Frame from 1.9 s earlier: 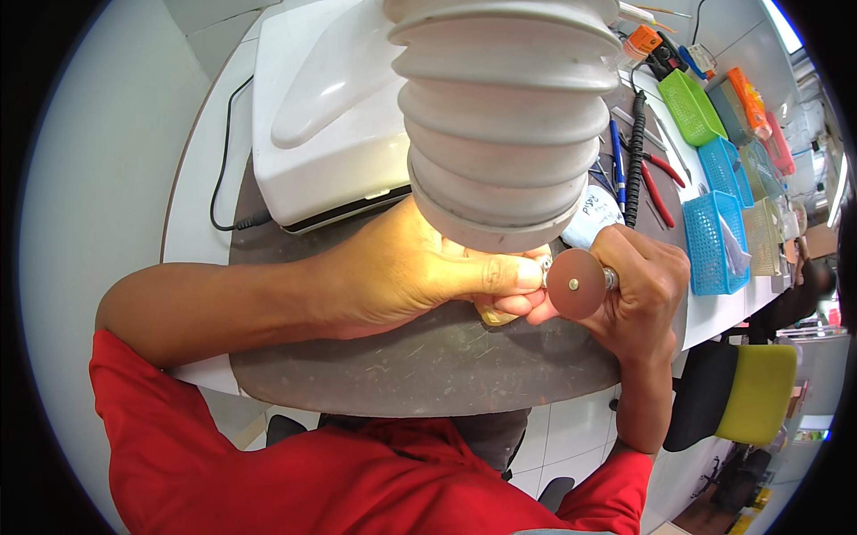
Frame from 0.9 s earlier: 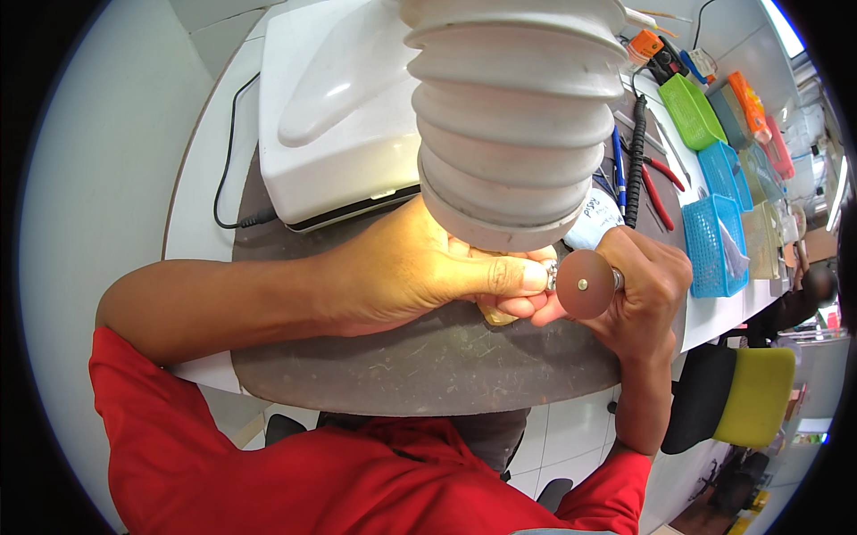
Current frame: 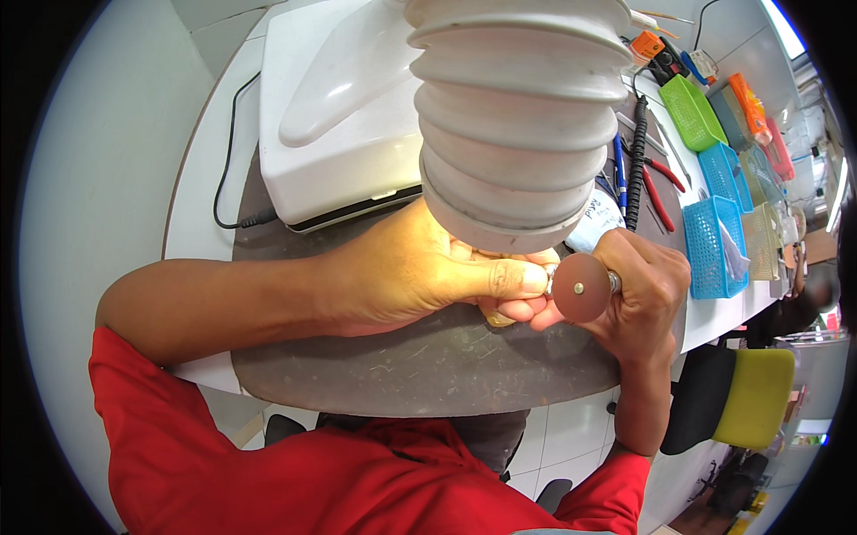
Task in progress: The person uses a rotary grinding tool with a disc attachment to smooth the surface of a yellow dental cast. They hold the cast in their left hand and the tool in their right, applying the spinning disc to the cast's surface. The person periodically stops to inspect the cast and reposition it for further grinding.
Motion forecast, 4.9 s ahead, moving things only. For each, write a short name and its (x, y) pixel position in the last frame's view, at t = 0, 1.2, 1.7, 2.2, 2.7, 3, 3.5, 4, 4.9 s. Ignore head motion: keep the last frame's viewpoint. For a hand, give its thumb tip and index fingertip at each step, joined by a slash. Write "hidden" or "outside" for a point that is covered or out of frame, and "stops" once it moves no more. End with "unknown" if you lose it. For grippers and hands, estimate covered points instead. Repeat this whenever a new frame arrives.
rotary grinding handpiece with brown disc: (613, 282) (636, 279) (628, 274) (625, 278) (615, 278) stops
left hand: (543, 284)/(553, 269) (544, 279)/(554, 257) (542, 281)/(555, 234) (538, 265)/(546, 254) (543, 272)/(552, 258) (542, 277)/(553, 270) (543, 277)/(545, 272) (538, 274)/(544, 263) (544, 279)/(557, 262)
right hand: (519, 309)/(615, 286) (536, 311)/(629, 275) (531, 299)/(627, 279) (531, 299)/(624, 279) (526, 297)/(611, 281) (531, 281)/(606, 277) stops

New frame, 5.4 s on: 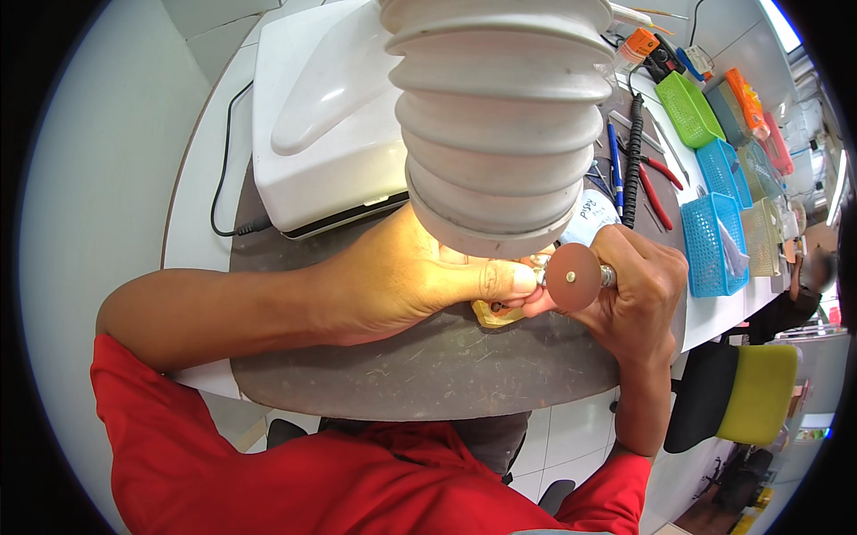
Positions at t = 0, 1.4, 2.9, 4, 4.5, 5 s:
rotary grinding handpiece with brown disc: (607, 276) (608, 277) (648, 200) (646, 230) stops
small metal dental bridge: (540, 274) (542, 277) (541, 268) (520, 299) (505, 295) (533, 269)
yellow dental cast: (499, 312) (499, 312) (499, 312) (516, 284) (503, 291) (518, 287)
left hand: (534, 283)/(548, 257) (542, 285)/(550, 274) (523, 271)/(542, 239) (507, 289)/(522, 237) (501, 323)/(518, 250) (510, 316)/(529, 236)
right hand: (519, 297)/(607, 278) (520, 302)/(607, 277) (642, 191)/(643, 172) (533, 308)/(531, 288) (531, 305)/(516, 282) (543, 306)/(554, 261)

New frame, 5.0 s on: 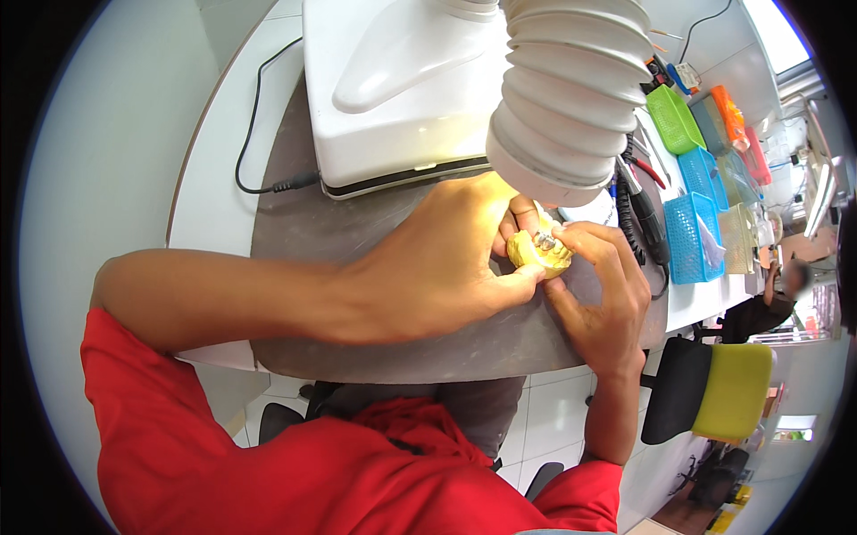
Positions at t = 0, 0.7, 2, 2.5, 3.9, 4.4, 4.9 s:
small metal dental bridge: (545, 241) (543, 223) (571, 229) hidden (558, 220) (582, 237) (588, 237)
yellow dental cast: (538, 251) (541, 233) (551, 245) (554, 238) (542, 238) (554, 245) (556, 246)
light blue dental cast: (588, 209) (596, 218) (594, 244) (595, 237) (588, 236) (602, 239) (606, 240)
left hand: (528, 280)/(542, 212) (541, 251)/(541, 198) (548, 262)/(549, 210) (560, 252)/(545, 192) (556, 282)/(540, 189) (556, 302)/(547, 182) (552, 298)/(551, 192)
right hand: (549, 277)/(564, 234) (595, 243)/(600, 181) (570, 316)/(603, 203) (577, 279)/(607, 193) (533, 299)/(599, 230) (593, 282)/(620, 227) (587, 301)/(625, 220)

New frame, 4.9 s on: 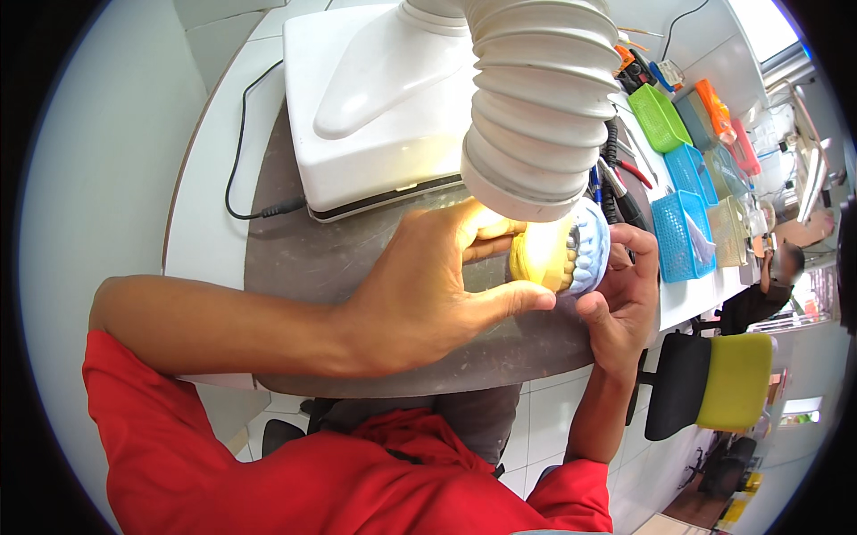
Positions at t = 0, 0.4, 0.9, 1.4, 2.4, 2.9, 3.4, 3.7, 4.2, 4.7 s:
small metal dental bridge: (572, 245) (567, 224) (568, 225) hidden hidden hidden (558, 230) (544, 242) (538, 255) (552, 268)
yellow dental cast: (541, 255) (543, 247) (544, 250) (542, 252) (543, 261) (544, 249) (539, 255) (529, 259) (527, 277) (541, 287)
light blue dental cast: (589, 247) (589, 241) (591, 248) (584, 251) (584, 258) (585, 252) (582, 249) (570, 247) (564, 248) (572, 248)
left hand: (539, 307)/(533, 202) (543, 281)/(533, 201) (551, 281)/(534, 212) (550, 282)/(545, 233) (556, 256)/(535, 275) (555, 278)/(547, 237) (543, 303)/(529, 228) (542, 301)/(527, 206) (539, 324)/(518, 218) (557, 329)/(543, 228)
right hand: (574, 307)/(609, 225) (567, 297)/(611, 219) (570, 310)/(611, 221) (565, 310)/(607, 205) (559, 319)/(597, 205) (553, 313)/(603, 215) (568, 305)/(608, 232) (534, 306)/(592, 241) (512, 301)/(584, 228) (529, 298)/(594, 232)

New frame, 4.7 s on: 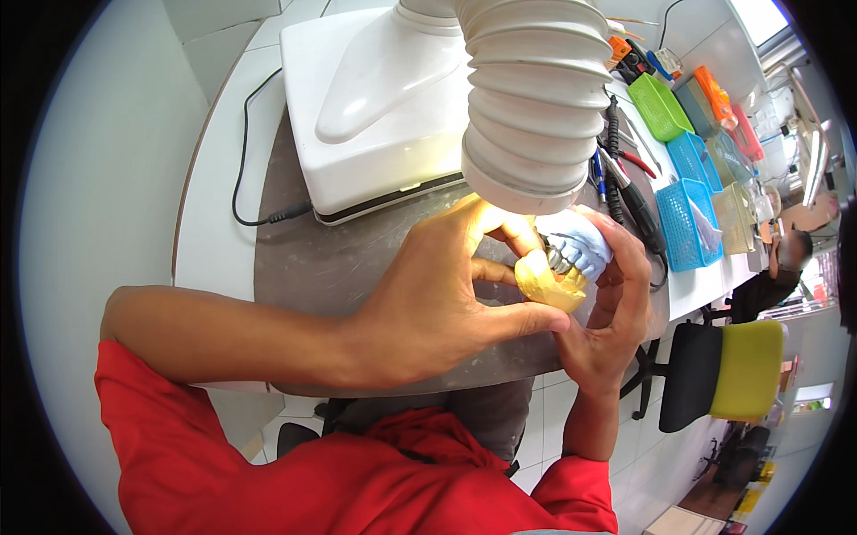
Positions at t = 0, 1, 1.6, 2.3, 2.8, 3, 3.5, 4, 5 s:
small metal dental bridge: (558, 261) hidden hidden (623, 300) (556, 250) (551, 260) (551, 263) (552, 261) (548, 229)
yellow dental cast: (548, 281) (582, 327) (577, 329) (583, 305) (551, 272) (545, 279) (546, 282) (547, 281) (535, 250)
light blue dental cast: (577, 241) (607, 284) (603, 290) (603, 258) (574, 233) (568, 236) (568, 238) (568, 237) (575, 235)
left hand: (565, 321)/(547, 222) (540, 330)/(583, 248) (538, 330)/(594, 259) (527, 314)/(553, 225) (542, 299)/(521, 219) (530, 303)/(508, 210) (529, 308)/(516, 210) (532, 308)/(514, 211) (546, 270)/(525, 208)
right hand: (537, 292)/(599, 223) (539, 343)/(620, 247) (535, 338)/(614, 250) (544, 329)/(627, 241) (555, 297)/(592, 213) (553, 299)/(587, 217) (551, 301)/(585, 219) (552, 303)/(584, 218) (560, 289)/(584, 215)

